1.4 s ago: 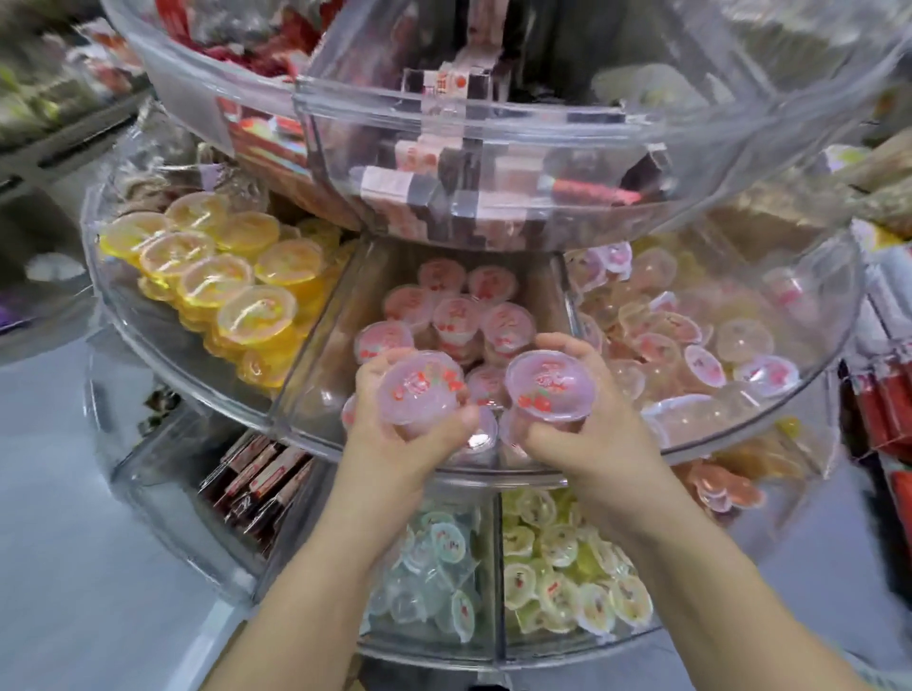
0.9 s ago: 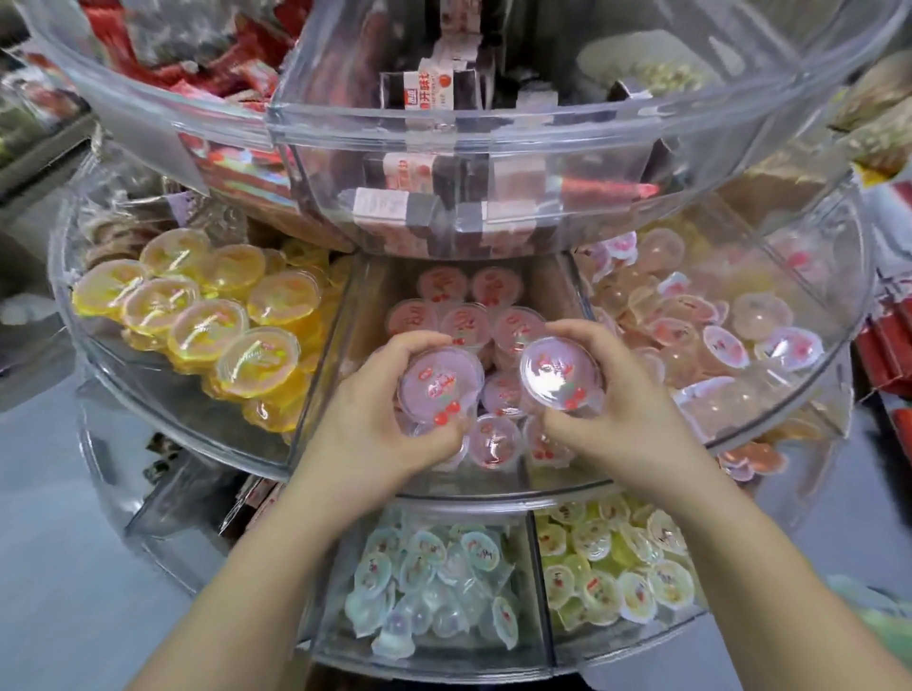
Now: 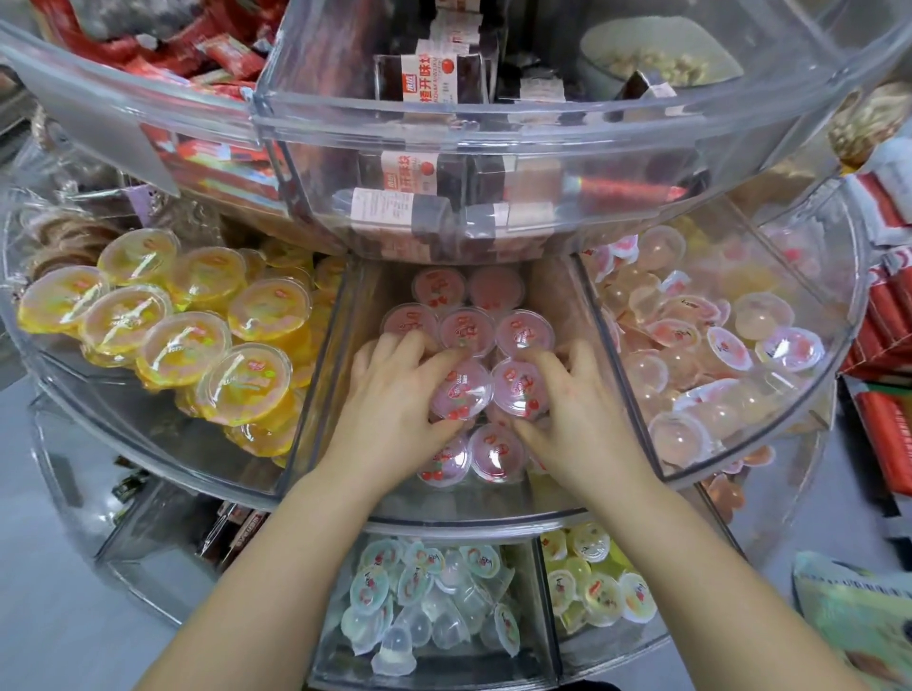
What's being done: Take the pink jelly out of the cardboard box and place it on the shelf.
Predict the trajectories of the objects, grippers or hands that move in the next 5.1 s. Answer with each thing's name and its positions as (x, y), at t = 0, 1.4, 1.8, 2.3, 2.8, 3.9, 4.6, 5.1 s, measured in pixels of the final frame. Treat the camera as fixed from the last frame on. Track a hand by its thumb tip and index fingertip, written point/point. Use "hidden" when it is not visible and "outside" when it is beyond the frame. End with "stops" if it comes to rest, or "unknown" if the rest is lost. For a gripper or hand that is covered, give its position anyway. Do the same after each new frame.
pink jelly cup: hidden hidden hidden hidden hidden outside (505, 663) (467, 471)
pink jelly cup: hidden hidden hidden hidden hidden outside (621, 608) (580, 431)
left hand: (461, 412)/(457, 348) (469, 420)/(469, 356) (255, 615)/(237, 604) outside outside outside outside/(510, 609) (541, 502)/(496, 437)
right hand: (506, 416)/(517, 351) (512, 435)/(538, 334) (317, 680)/(293, 643) outside outside outside (562, 683)/(585, 569) (532, 477)/(557, 404)

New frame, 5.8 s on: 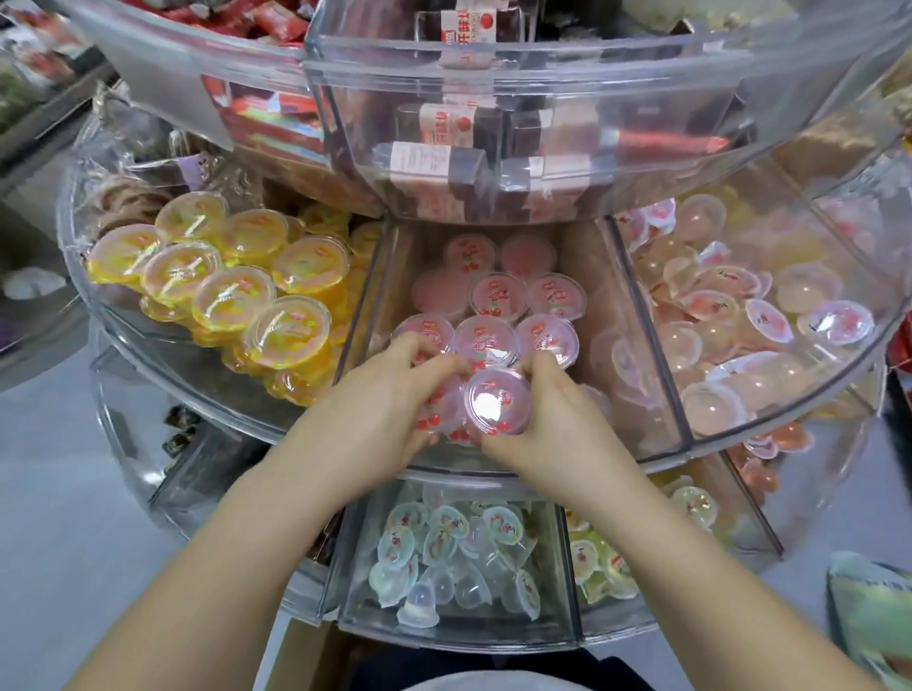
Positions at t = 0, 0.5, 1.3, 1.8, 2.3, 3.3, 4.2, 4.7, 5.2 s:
pink jelly cup: (440, 405) (417, 413) (417, 395) (419, 396) (417, 397) hidden hidden hidden (403, 393)
pink jelly cup: (496, 402) (479, 405) (474, 399) (473, 399) (478, 400) hidden hidden hidden (472, 414)
left hand: (443, 432)/(476, 359) (393, 413)/(443, 373) (395, 437)/(394, 394) (388, 426)/(412, 394) (403, 450)/(410, 397) outside outside outside outside/(385, 685)
right hand: (472, 428)/(509, 384) (442, 421)/(488, 390) (484, 392)/(484, 408) (487, 390)/(475, 395) (498, 386)/(488, 399) outside (381, 687)/(366, 670) outside outside

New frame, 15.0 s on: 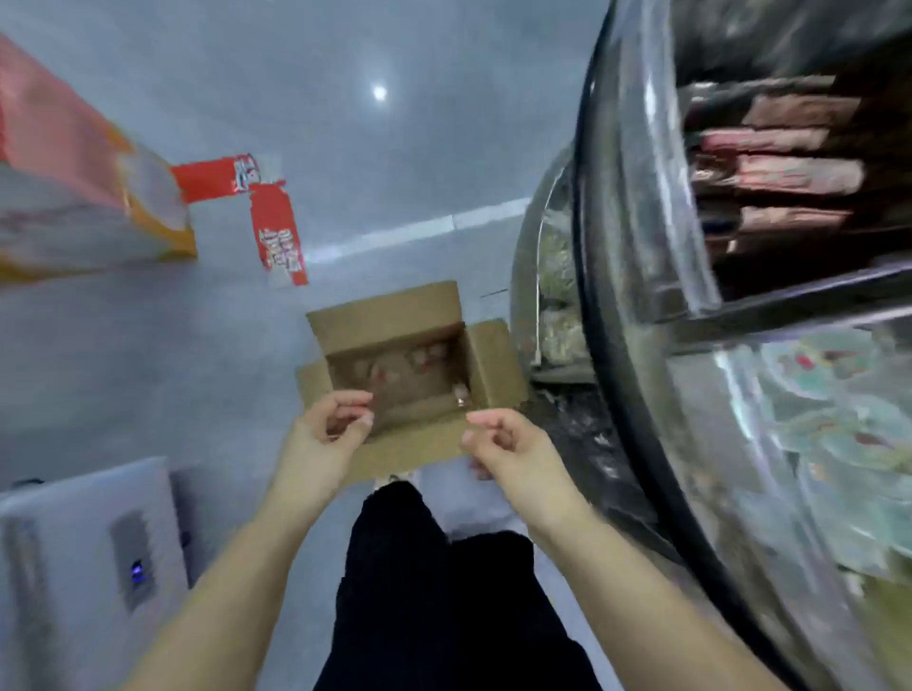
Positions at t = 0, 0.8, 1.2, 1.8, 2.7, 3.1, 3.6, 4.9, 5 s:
pink jelly cup: hidden (388, 373) (382, 373) outside hidden hidden hidden hidden hidden
pink jelly cup: (462, 396) (452, 401) (423, 381) outside hidden hidden hidden hidden hidden
left hand: (370, 415)/(377, 401) (387, 374)/(380, 360) (395, 376)/(371, 369) unknown
right hand: (464, 437)/(460, 428) (446, 399)/(452, 392) (423, 380)/(424, 376) unknown

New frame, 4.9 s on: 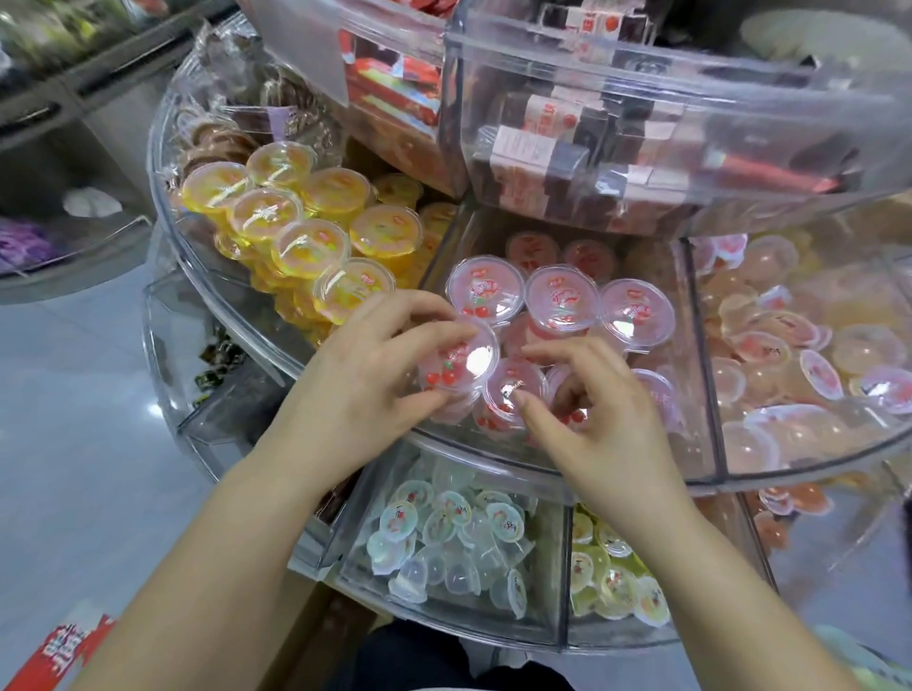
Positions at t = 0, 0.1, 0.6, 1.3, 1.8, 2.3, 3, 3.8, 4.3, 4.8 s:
pink jelly cup: hidden hidden hidden hidden hidden hidden outside (596, 451) (472, 440) (446, 450)
pink jelly cup: (325, 629) (325, 629) (325, 629) (325, 629) (325, 629) (329, 636) outside (707, 440) (581, 433) (551, 441)
pink jelly cup: (336, 607) (336, 607) (336, 607) (336, 607) (336, 607) (339, 604) (226, 667) (752, 394) (681, 408) (634, 434)
left hand: (447, 385)/(461, 327) (440, 381)/(465, 331) (463, 393)/(458, 320) outside (329, 678)/outside (330, 672)/(316, 668) outside/(175, 690) (738, 477)/(675, 385) (595, 463)/(514, 373) (561, 490)/(493, 397)
right hand: (513, 394)/(514, 354) (513, 394)/(514, 354) (528, 405)/(530, 369) outside (340, 646)/(341, 622) (333, 646)/(331, 620) outside (665, 508)/(675, 453) (671, 452)/(702, 382) (588, 471)/(622, 392)

